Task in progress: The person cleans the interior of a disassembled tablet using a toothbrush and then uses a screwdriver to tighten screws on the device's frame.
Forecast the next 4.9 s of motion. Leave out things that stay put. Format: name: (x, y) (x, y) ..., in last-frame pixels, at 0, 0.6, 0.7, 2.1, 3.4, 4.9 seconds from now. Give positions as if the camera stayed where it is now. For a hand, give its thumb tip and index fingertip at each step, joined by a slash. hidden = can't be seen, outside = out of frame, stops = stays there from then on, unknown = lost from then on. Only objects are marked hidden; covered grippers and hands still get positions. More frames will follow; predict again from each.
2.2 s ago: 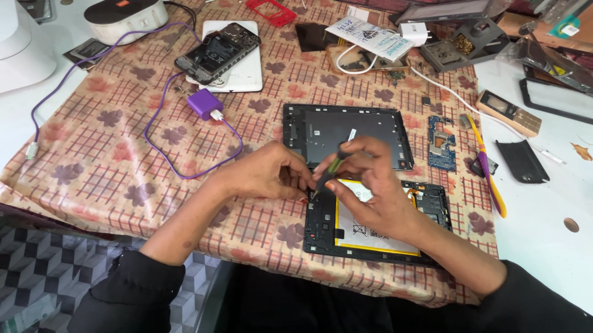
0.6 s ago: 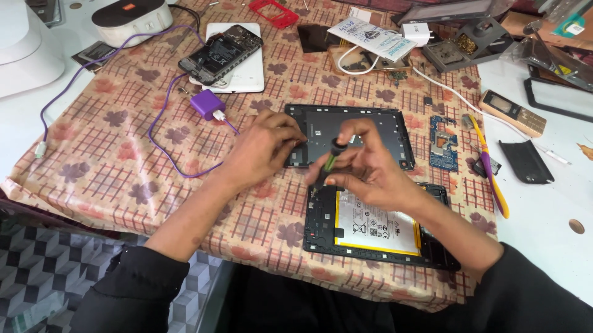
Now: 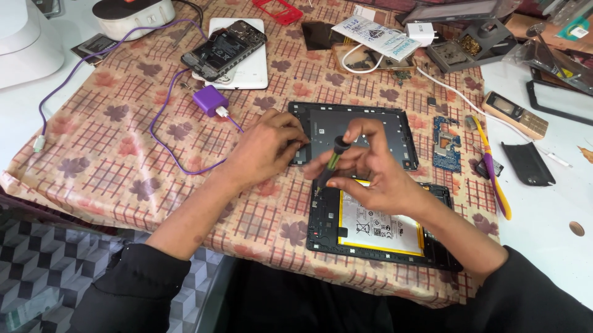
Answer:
black and green precision screwdriver: (330, 166) (354, 129) (355, 128) (355, 172) (364, 167) (359, 173)
left hand: (294, 149)/(303, 144) (297, 149)/(304, 144) (297, 150)/(305, 145) (311, 185)/(327, 159) (317, 212)/(323, 203) (303, 156)/(311, 149)
right hand: (329, 180)/(347, 141) (346, 137)/(383, 105) (346, 137)/(384, 105) (347, 191)/(377, 148) (354, 181)/(395, 142) (353, 188)/(384, 147)

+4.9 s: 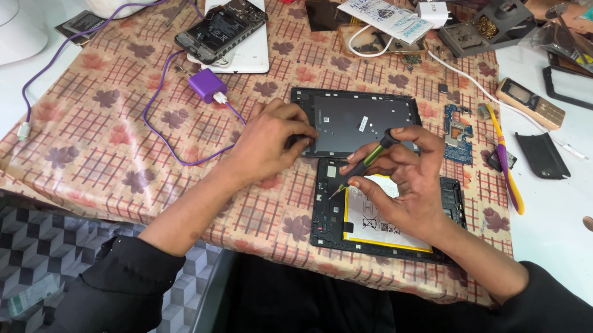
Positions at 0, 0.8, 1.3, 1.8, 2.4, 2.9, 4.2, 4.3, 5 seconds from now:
black and green precision screwdriver: (364, 164) (333, 175) (343, 167) (354, 168) (349, 169) (340, 170) (340, 168) (335, 179) (354, 170)
left hand: (305, 145)/(313, 138) (300, 145)/(314, 130) (301, 145)/(314, 127) (302, 145)/(315, 127) (301, 145)/(313, 127) (298, 142)/(312, 125) (284, 143)/(313, 114) stops
right hand: (357, 179)/(391, 137) (331, 196)/(341, 158) (334, 185)/(355, 143) (334, 190)/(375, 145) (340, 191)/(366, 148) (331, 192)/(350, 154) (339, 188)/(355, 161) (335, 193)/(350, 165) (335, 186)/(369, 145)

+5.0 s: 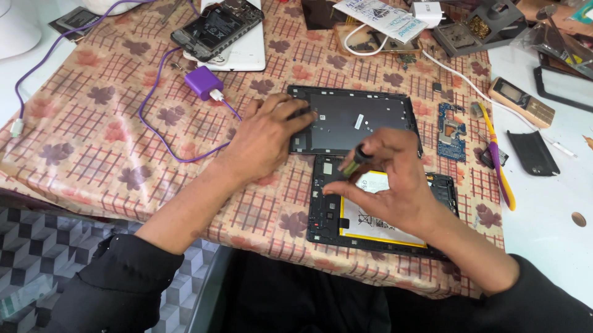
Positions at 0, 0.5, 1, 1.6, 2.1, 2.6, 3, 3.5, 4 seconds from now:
black and green precision screwdriver: (350, 167) (370, 130) (355, 113) (352, 117) (374, 162) (360, 167) stops
left hand: (281, 139)/(310, 115) (287, 140)/(305, 134) (291, 137)/(305, 124) (294, 138)/(307, 123) (308, 158)/(320, 151) (315, 174)/(319, 156) stops
right hand: (331, 184)/(365, 143) (363, 142)/(402, 104) (348, 123)/(385, 93) (348, 125)/(382, 96) (370, 171)/(410, 132) (356, 181)/(390, 141) stops

